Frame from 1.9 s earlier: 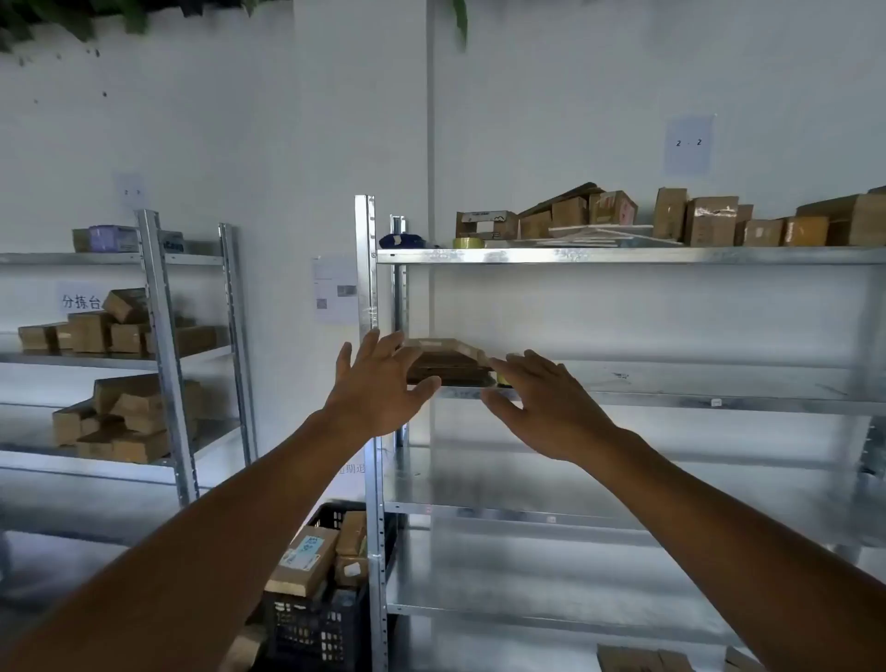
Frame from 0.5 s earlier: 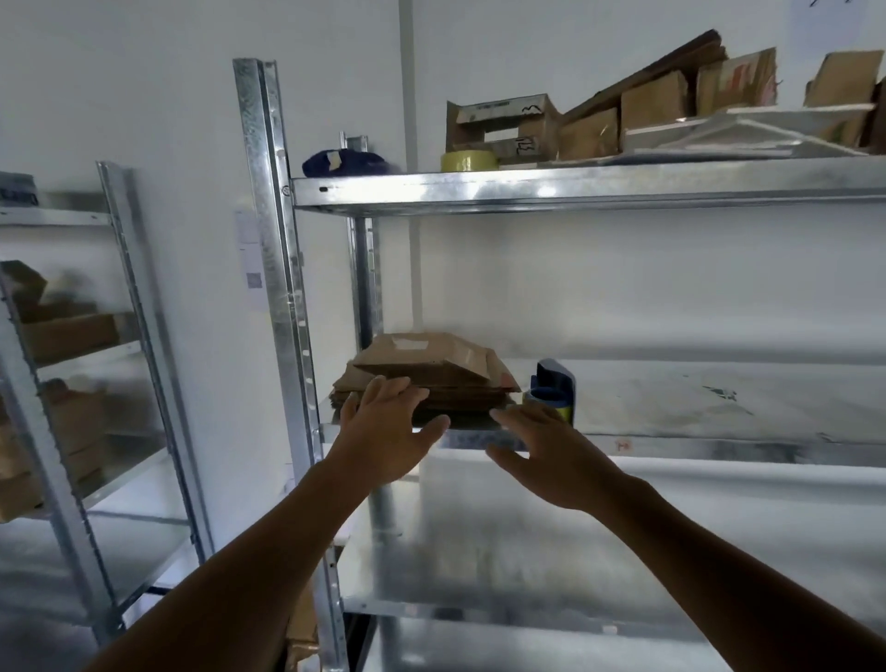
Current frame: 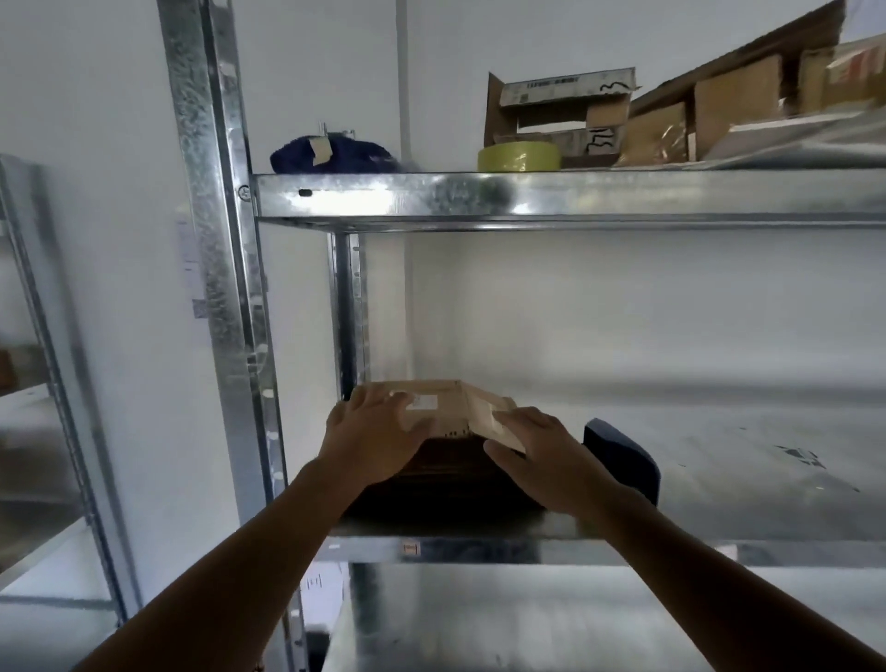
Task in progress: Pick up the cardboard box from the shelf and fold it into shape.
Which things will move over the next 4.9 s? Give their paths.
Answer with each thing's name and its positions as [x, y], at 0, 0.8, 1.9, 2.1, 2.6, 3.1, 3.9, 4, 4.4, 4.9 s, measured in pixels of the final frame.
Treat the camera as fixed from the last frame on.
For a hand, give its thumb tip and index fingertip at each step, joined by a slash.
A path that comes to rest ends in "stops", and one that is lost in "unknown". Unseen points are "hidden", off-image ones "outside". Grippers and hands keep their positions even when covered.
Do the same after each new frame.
small cardboard box with white label: [440, 412] [425, 390] [786, 368] outside outside [815, 376] [809, 399] [800, 400] [810, 401] [812, 407]
left hand: [428, 414]/[412, 392] [427, 425]/[386, 368] [737, 356]/[669, 308] outside/[824, 306] [853, 341]/[806, 314] [770, 335]/[736, 333] [759, 355]/[728, 333] [756, 355]/[709, 325] [755, 350]/[750, 354] [754, 360]/[757, 363]
right hand: [490, 438]/[496, 408] [460, 399]/[470, 372] [863, 393]/[881, 328] outside outside [855, 341]/[841, 331] [844, 362]/[834, 332] [836, 361]/[822, 329] [836, 359]/[819, 356] [842, 371]/[818, 364]

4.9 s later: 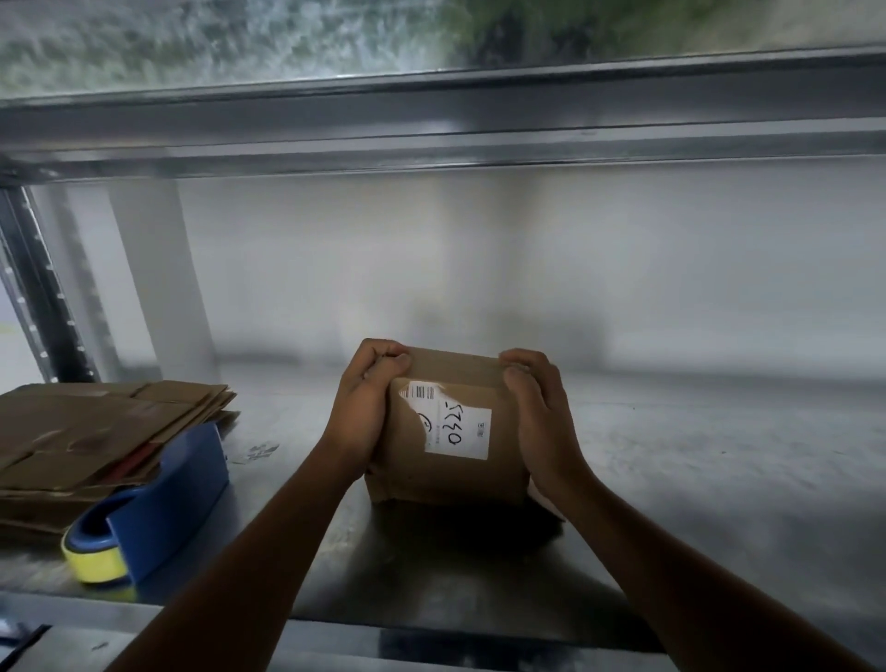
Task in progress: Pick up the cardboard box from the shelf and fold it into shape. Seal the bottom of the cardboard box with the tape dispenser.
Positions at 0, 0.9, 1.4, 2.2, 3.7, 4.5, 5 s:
small cardboard box with white label: [451, 428] [456, 454] [422, 451] [355, 463] [428, 435] stops
blue tape dispenser with yellowish tape roll: [150, 510] [150, 510] [150, 510] [165, 491] [409, 361] stops
left hand: [403, 358]/[407, 362] [397, 395]/[409, 388] [296, 396]/[287, 376] [230, 481]/[170, 437] [405, 379]/[428, 316] [398, 383]/[422, 309] [400, 379]/[422, 317]
right hand: [511, 376]/[496, 364] [504, 412]/[497, 384] [466, 404]/[450, 395] [402, 408]/[383, 395] [478, 345]/[465, 327] [471, 343]/[465, 347] [527, 352]/[526, 356]

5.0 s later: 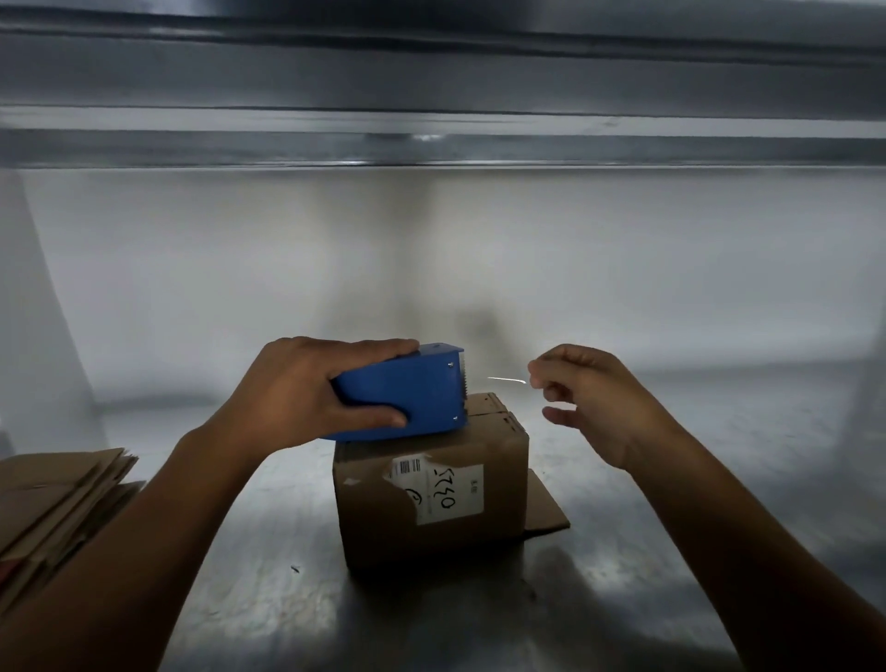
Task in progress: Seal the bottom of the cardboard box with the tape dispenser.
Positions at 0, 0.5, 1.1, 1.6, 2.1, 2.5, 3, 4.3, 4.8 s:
blue tape dispenser with yellowish tape roll: [396, 394] [401, 397] [400, 399] [398, 400] [394, 399] [404, 403] [395, 403] [237, 429] [218, 445]
left hand: [399, 422]/[413, 341] [396, 422]/[407, 342] [397, 425]/[409, 342] [403, 423]/[410, 341] [395, 421]/[407, 340] [408, 425]/[419, 343] [409, 415]/[432, 338] [267, 412]/[298, 347] [243, 458]/[277, 376]
right hand: [528, 371]/[533, 377] [510, 402]/[525, 412] [504, 417]/[503, 430] [504, 415]/[502, 437] [485, 415]/[468, 370] [458, 460]/[458, 384] [436, 477]/[436, 397] [354, 480]/[364, 398] [351, 482]/[365, 399]

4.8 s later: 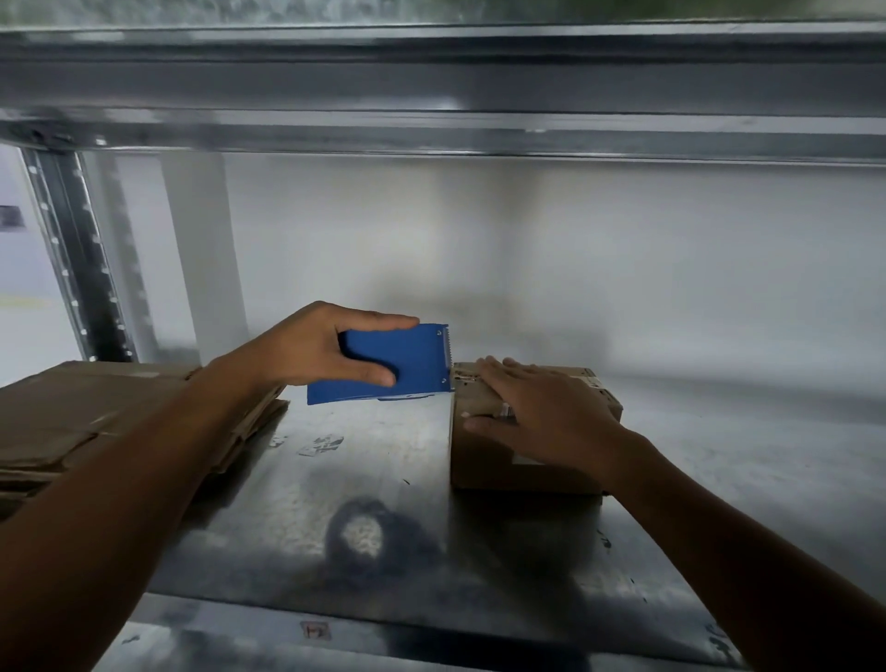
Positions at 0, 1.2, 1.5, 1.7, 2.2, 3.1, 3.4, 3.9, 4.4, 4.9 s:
small cardboard box with white label: [530, 432] [525, 434] [527, 433] [526, 435] [524, 435] [524, 430] [523, 433] [533, 432] [517, 419] [519, 414]
blue tape dispenser with yellowish tape roll: [379, 363] [372, 387] [359, 376] [355, 379] [371, 382] [374, 386] [383, 369] [425, 358] [414, 364] [435, 349]
left hand: [385, 382]/[412, 325] [395, 370]/[412, 342] [381, 358]/[399, 328] [366, 365]/[389, 331] [413, 366]/[423, 345] [414, 387]/[426, 365] [418, 366]/[416, 327] [440, 362]/[421, 310] [421, 373]/[401, 319] [447, 358]/[425, 304]
right hand: [463, 415]/[474, 356] [442, 413]/[457, 356] [441, 413]/[451, 355] [443, 414]/[449, 356] [442, 413]/[449, 360] [443, 410]/[450, 360] [441, 415]/[451, 359] [515, 419]/[492, 367] [508, 391]/[493, 365] [514, 404]/[518, 356]

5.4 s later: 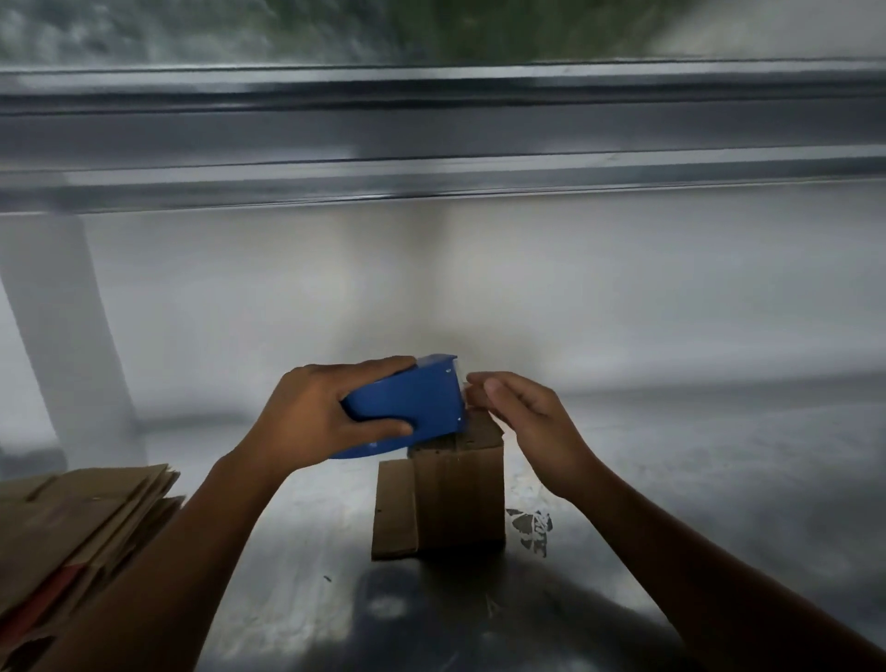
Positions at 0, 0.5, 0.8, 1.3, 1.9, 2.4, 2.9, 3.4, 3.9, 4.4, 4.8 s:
blue tape dispenser with yellowish tape roll: [399, 406] [401, 409] [406, 409] [411, 413] [420, 414] [412, 411] [413, 395] [407, 404] [308, 423] [333, 452] [329, 461]
left hand: [408, 427]/[406, 356] [401, 432]/[406, 362] [404, 438]/[408, 364] [407, 442]/[412, 358] [416, 446]/[422, 364] [410, 438]/[414, 358] [414, 417]/[416, 336] [417, 429]/[409, 338] [330, 439]/[348, 360] [360, 453]/[375, 389] [355, 463]/[369, 402]
right hand: [489, 381]/[468, 374] [477, 385]/[460, 390] [464, 384]/[443, 375] [464, 388]/[445, 374] [472, 384]/[457, 370] [467, 383]/[453, 367] [486, 372]/[474, 365] [490, 379]/[483, 377] [528, 400]/[521, 397] [525, 435]/[523, 435] [517, 435]/[509, 430]

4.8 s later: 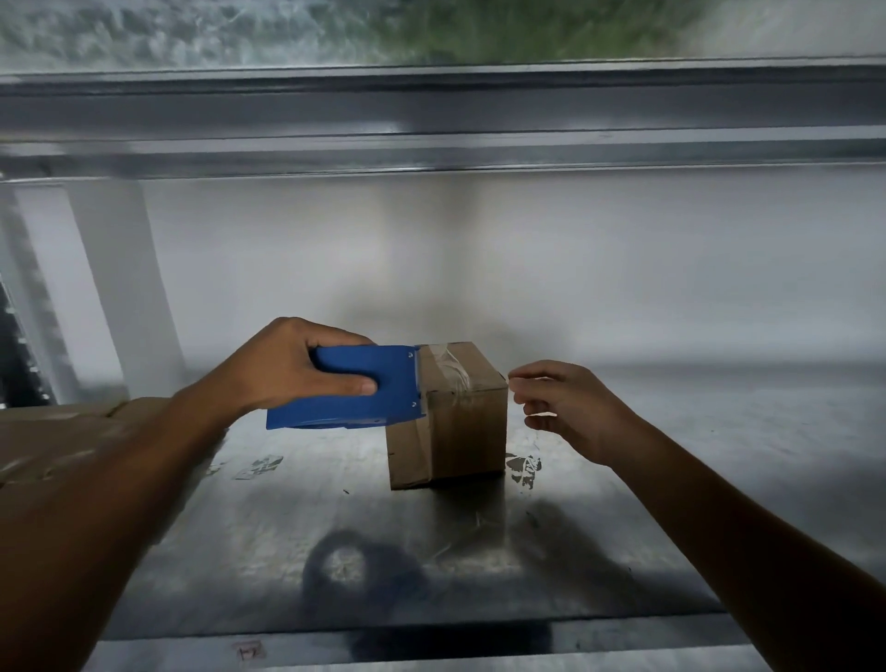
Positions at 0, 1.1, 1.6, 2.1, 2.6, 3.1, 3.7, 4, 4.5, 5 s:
small cardboard box with white label: [457, 416] [457, 416] [452, 384] [453, 388] [453, 392] [456, 391] [457, 399] [463, 399] [475, 393] [465, 388]
blue tape dispenser with yellowish tape roll: [349, 387] [368, 402] [362, 405] [357, 407] [359, 406] [328, 390] [343, 380] [356, 377] [357, 379] [369, 362]
left hand: [369, 387]/[383, 344] [380, 396]/[384, 361] [367, 400]/[372, 362] [360, 401]/[366, 361] [366, 399]/[369, 361] [342, 380]/[350, 349] [392, 364]/[372, 350] [401, 363]/[376, 343] [385, 359]/[359, 346] [385, 348]/[357, 329]
right hand: [511, 385]/[505, 381] [495, 343]/[485, 314] [451, 365]/[439, 351] [432, 388]/[414, 365] [425, 389]/[409, 356] [429, 384]/[404, 365] [424, 389]/[412, 373] [422, 385]/[412, 371] [435, 383]/[422, 380] [429, 389]/[432, 366]

